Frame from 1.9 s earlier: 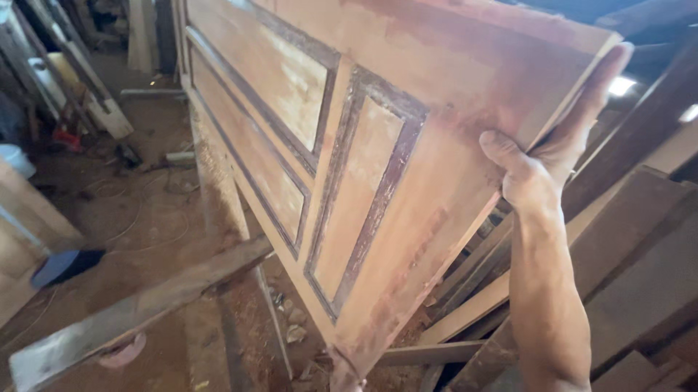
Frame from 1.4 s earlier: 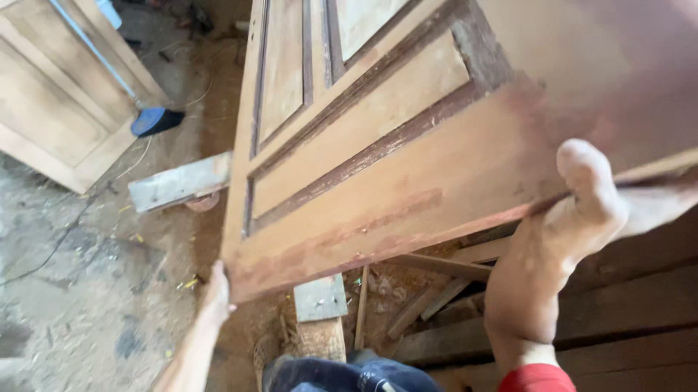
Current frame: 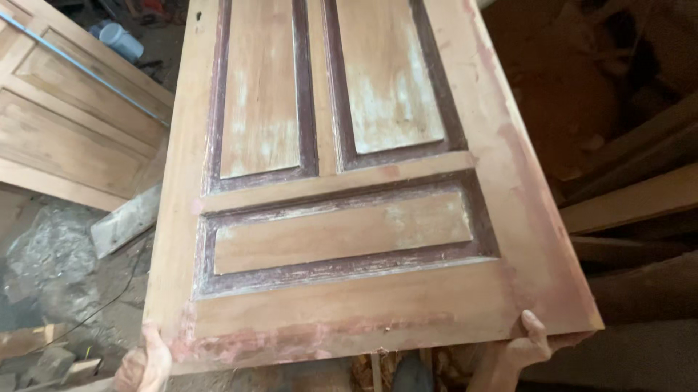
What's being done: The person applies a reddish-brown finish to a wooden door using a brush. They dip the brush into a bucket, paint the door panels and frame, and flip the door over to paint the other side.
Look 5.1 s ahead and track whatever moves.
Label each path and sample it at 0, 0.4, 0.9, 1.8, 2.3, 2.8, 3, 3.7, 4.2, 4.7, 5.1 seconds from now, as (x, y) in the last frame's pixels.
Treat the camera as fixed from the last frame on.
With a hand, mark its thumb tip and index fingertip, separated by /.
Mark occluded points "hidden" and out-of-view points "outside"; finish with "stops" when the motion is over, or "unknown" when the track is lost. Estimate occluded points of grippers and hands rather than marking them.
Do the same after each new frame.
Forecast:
wooden panel door with dark grooves: (333, 142) (302, 115) (464, 175) (464, 175) (464, 175) (464, 175) (464, 175) (302, 26) (319, 16) (305, 4) (284, 2)
left hand: (147, 316)/(158, 342) (156, 321)/(190, 335) (34, 347)/(80, 334) (83, 170)/(112, 183) (45, 104)/(62, 113) (84, 57)/(95, 56) (119, 13)/(130, 9) outside outside outside outside
right hand: (523, 323)/(582, 322) (472, 305)/(538, 315) (167, 247)/(192, 220) (150, 127)/(179, 112) (171, 125)/(188, 116) (145, 45)/(168, 54) (182, 8)/(194, 16) outside outside outside outside

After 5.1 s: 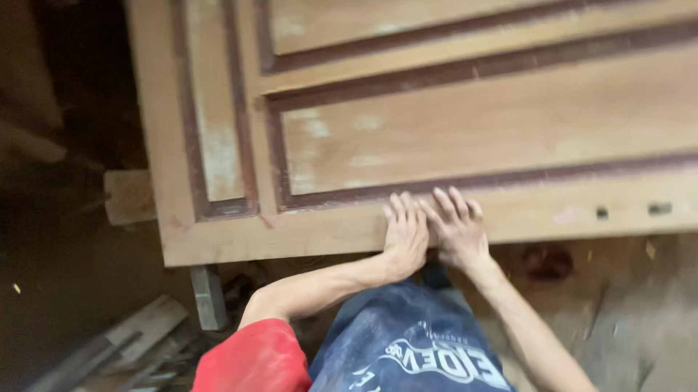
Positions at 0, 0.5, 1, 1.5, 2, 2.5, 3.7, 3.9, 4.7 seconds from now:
wooden panel door with dark grooves: (425, 114) outside stops
paint-stained bucket: (546, 264) (546, 264) (546, 264) (546, 264) (546, 255) (554, 261) outside outside outside
wide paintbrush: hidden hidden (550, 250) (562, 244) (568, 286) (564, 302) outside outside outside
flat stirring stick: hidden hidden (580, 269) (580, 269) (580, 269) (580, 269) (580, 269) (580, 269) outside
left hand: (420, 242)/(416, 201) (549, 299)/(553, 284) (541, 284)/(538, 266) (506, 257)/(502, 246) (531, 234)/(529, 229) (543, 277)/(532, 269) outside outside outside
right hand: (435, 236)/(423, 202) (575, 272)/(591, 270) (520, 277)/(522, 279) (549, 242)/(558, 247) (560, 291)/(565, 295) (561, 303)/(558, 306) unknown

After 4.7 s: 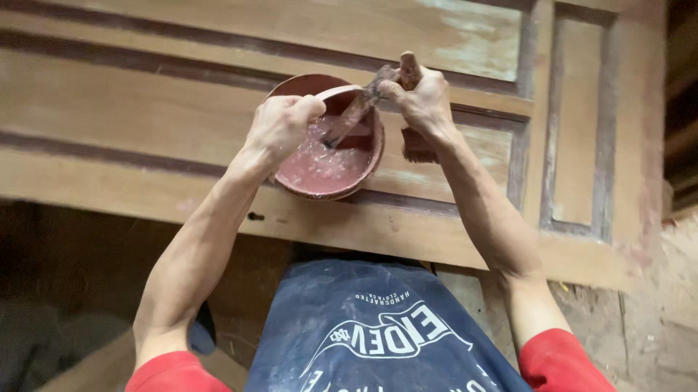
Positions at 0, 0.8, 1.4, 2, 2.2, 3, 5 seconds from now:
paint-stained bucket: (324, 138) (325, 131) (322, 123) (327, 114) stops
wide paintbrush: (414, 111) (412, 90) (364, 94) (380, 83) (388, 78) (328, 111) (599, 62)
flat stirring stick: (358, 109) (333, 103) (306, 113) (365, 97) (341, 41) stops
left hand: (316, 102)/(313, 121) (280, 87)/(275, 95) (246, 81)/(264, 95) (279, 163)/(287, 179) (280, 166)/(287, 181) (309, 189)/(311, 195) (493, 116)/(486, 116)
right hand: (381, 82)/(388, 75) (339, 77)/(360, 64) (295, 85)/(300, 73) (349, 73)/(380, 33) (382, 45)/(397, 35) (327, 102)/(343, 103) (598, 77)/(600, 88)

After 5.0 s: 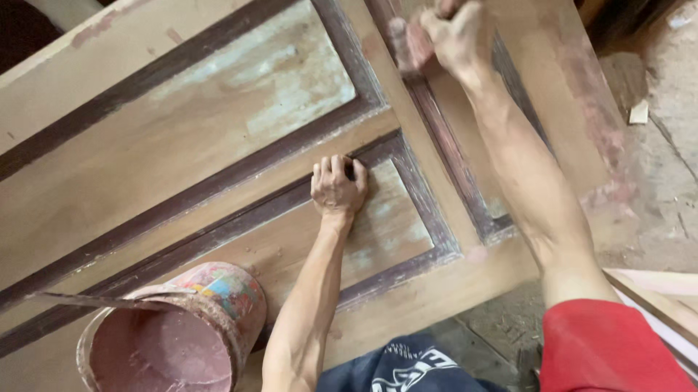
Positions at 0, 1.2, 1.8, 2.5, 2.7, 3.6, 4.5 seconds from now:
wide paintbrush: (423, 33) outside (503, 211) (512, 222) (612, 214) (479, 236) (536, 20)
left hand: (356, 161)/(349, 167) (376, 151)/(369, 155) (377, 150)/(368, 152) stops
right hand: (440, 40)/(453, 47) outside (491, 196)/(494, 202) (514, 211)/(507, 218) (603, 197)/(595, 215) (490, 228)/(486, 233) (510, 13)/(514, 30)

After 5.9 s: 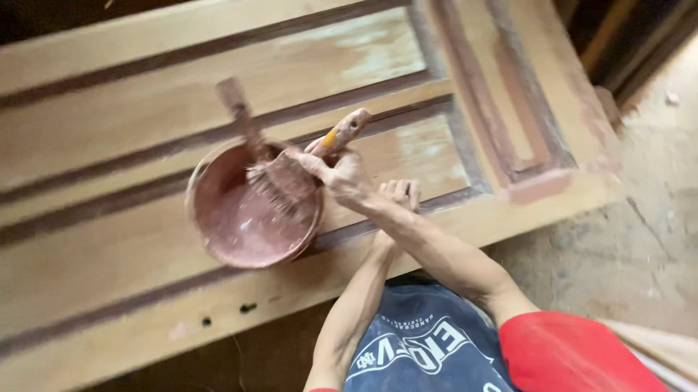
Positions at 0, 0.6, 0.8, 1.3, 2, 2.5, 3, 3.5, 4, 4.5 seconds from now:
wide paintbrush: (308, 161) (608, 137) (565, 88) outside (554, 68) outside outside outside (580, 150) outside
left hand: (413, 197)/(407, 198) (430, 101)/(422, 106) (427, 95)/(418, 100) stops
right hand: (303, 156)/(307, 158) (586, 131)/(602, 127) (551, 84)/(562, 79) outside (539, 63)/(541, 72) outside outside outside (575, 146)/(569, 151) outside

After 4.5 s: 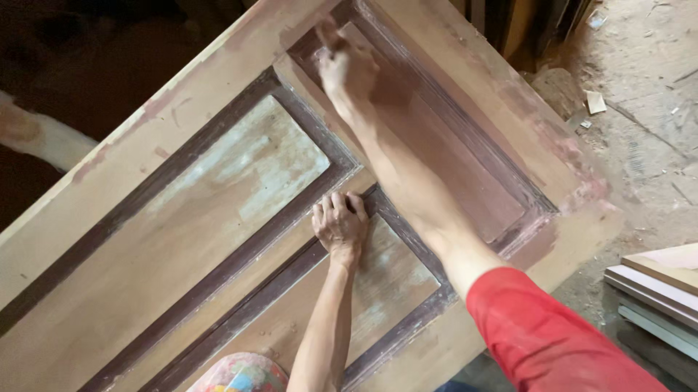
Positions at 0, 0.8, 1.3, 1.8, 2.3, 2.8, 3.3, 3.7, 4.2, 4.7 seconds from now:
wide paintbrush: (330, 46) (501, 175) (273, 29) (403, 99) (561, 183) (489, 266) (431, 148) (610, 235) (417, 106) (528, 262)
left hand: (349, 194)/(344, 201) (352, 193)/(345, 201) (352, 192)/(347, 200) (352, 194)/(346, 202) (352, 195)/(345, 201) (363, 218)/(354, 219) (365, 227)/(358, 222) stops
right hand: (330, 35)/(334, 44) (487, 170)/(496, 162) (284, 27)/(287, 25) unknown

